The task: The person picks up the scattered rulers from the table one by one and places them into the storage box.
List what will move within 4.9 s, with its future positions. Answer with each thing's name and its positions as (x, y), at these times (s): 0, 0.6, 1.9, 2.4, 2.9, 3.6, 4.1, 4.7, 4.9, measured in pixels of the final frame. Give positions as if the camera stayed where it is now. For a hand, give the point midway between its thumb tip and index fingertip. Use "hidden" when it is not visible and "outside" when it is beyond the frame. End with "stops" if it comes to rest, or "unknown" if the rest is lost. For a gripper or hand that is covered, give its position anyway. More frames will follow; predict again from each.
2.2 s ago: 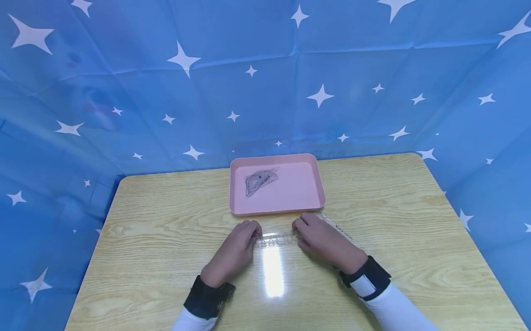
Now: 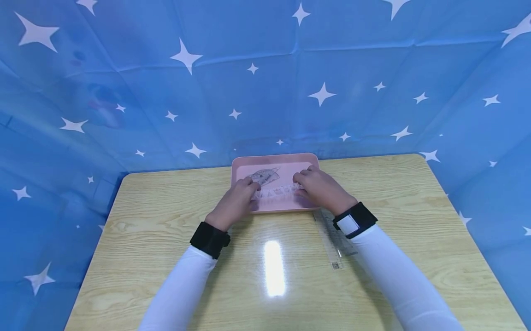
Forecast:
clear straight ruler with QR label: (329, 242) (329, 242) (329, 242) (329, 242) (329, 242) (329, 242) (327, 241) (318, 246) (314, 244)
left hand: (258, 196) (258, 199) (258, 200) (260, 198) (268, 194) (280, 207) (286, 217) (294, 228) (293, 231)
right hand: (294, 188) (292, 190) (295, 196) (300, 186) (312, 186) (324, 214) (321, 227) (309, 237) (304, 238)

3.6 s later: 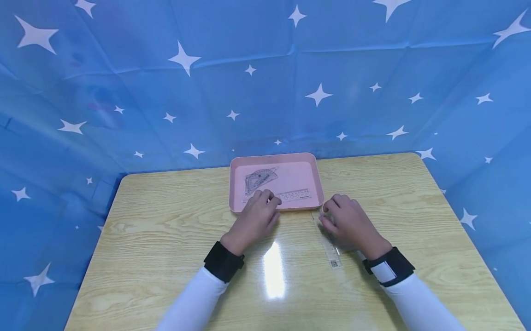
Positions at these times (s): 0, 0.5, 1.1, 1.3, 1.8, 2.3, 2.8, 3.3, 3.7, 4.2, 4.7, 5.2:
clear straight ruler with QR label: (326, 241) (324, 240) (315, 244) (312, 242) (305, 241) (303, 235) (302, 234) (302, 235) (303, 236) (303, 235) (302, 234) (299, 222)
left hand: (278, 207) (284, 216) (292, 227) (291, 230) (285, 233) (286, 232) (283, 234) (284, 232) (287, 234) (290, 230) (287, 227) (284, 219)
right hand: (321, 213) (318, 226) (307, 235) (302, 237) (296, 232) (299, 231) (318, 233) (318, 234) (318, 234) (316, 233) (313, 232) (310, 222)

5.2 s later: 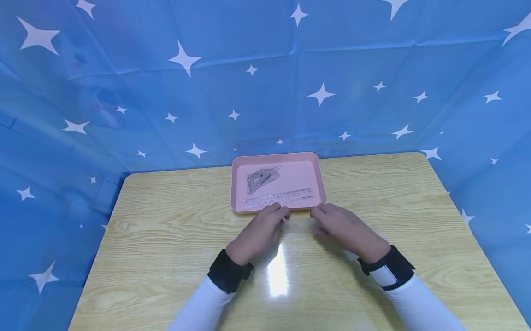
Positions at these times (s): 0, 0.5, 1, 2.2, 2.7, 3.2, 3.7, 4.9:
clear straight ruler with QR label: (300, 223) (294, 207) (288, 191) (287, 182) stops
left hand: (285, 220) (280, 209) (275, 194) (276, 181) (276, 184) (274, 183) (274, 183) (280, 189)
right hand: (312, 223) (307, 204) (301, 186) (295, 175) (295, 172) (294, 172) (293, 171) (314, 184)

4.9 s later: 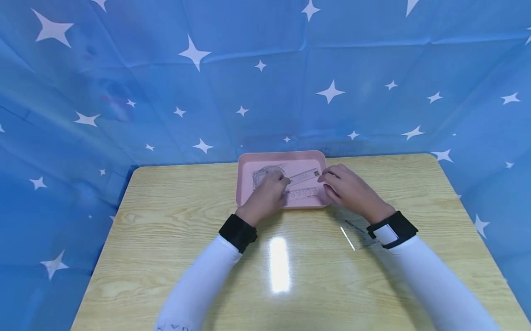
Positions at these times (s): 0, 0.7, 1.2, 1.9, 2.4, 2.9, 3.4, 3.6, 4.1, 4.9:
clear triangular set square: (358, 234) (358, 234) (354, 235) (344, 234) (337, 238) (330, 243) (323, 245) (315, 242) (303, 238) (293, 232)
left hand: (286, 187) (288, 199) (285, 210) (292, 237) (297, 243) (315, 255) (308, 254) (301, 252) (290, 245) (283, 235)
right hand: (321, 183) (340, 213) (342, 227) (332, 231) (324, 233) (322, 230) (319, 229) (317, 229) (313, 229) (310, 229)

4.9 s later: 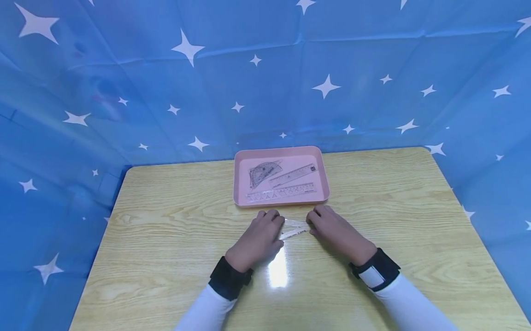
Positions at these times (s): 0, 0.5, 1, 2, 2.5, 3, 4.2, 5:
left hand: (281, 232) (279, 230) (278, 233) (280, 228) (282, 228) (283, 233) (284, 229) (282, 221)
right hand: (308, 225) (301, 228) (295, 227) (297, 229) (298, 228) (300, 230) (300, 230) (298, 225)

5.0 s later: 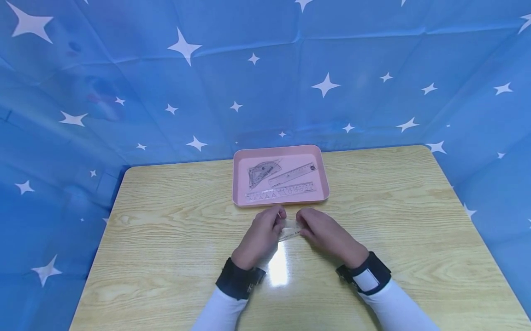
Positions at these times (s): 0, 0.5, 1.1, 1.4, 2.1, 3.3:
clear triangular set square: (288, 231) (283, 222) (278, 204) (275, 193) (273, 178) (271, 169)
left hand: (282, 221) (278, 212) (276, 202) (272, 194) (267, 177) (259, 172)
right hand: (298, 225) (293, 217) (287, 199) (285, 190) (279, 174) (279, 167)

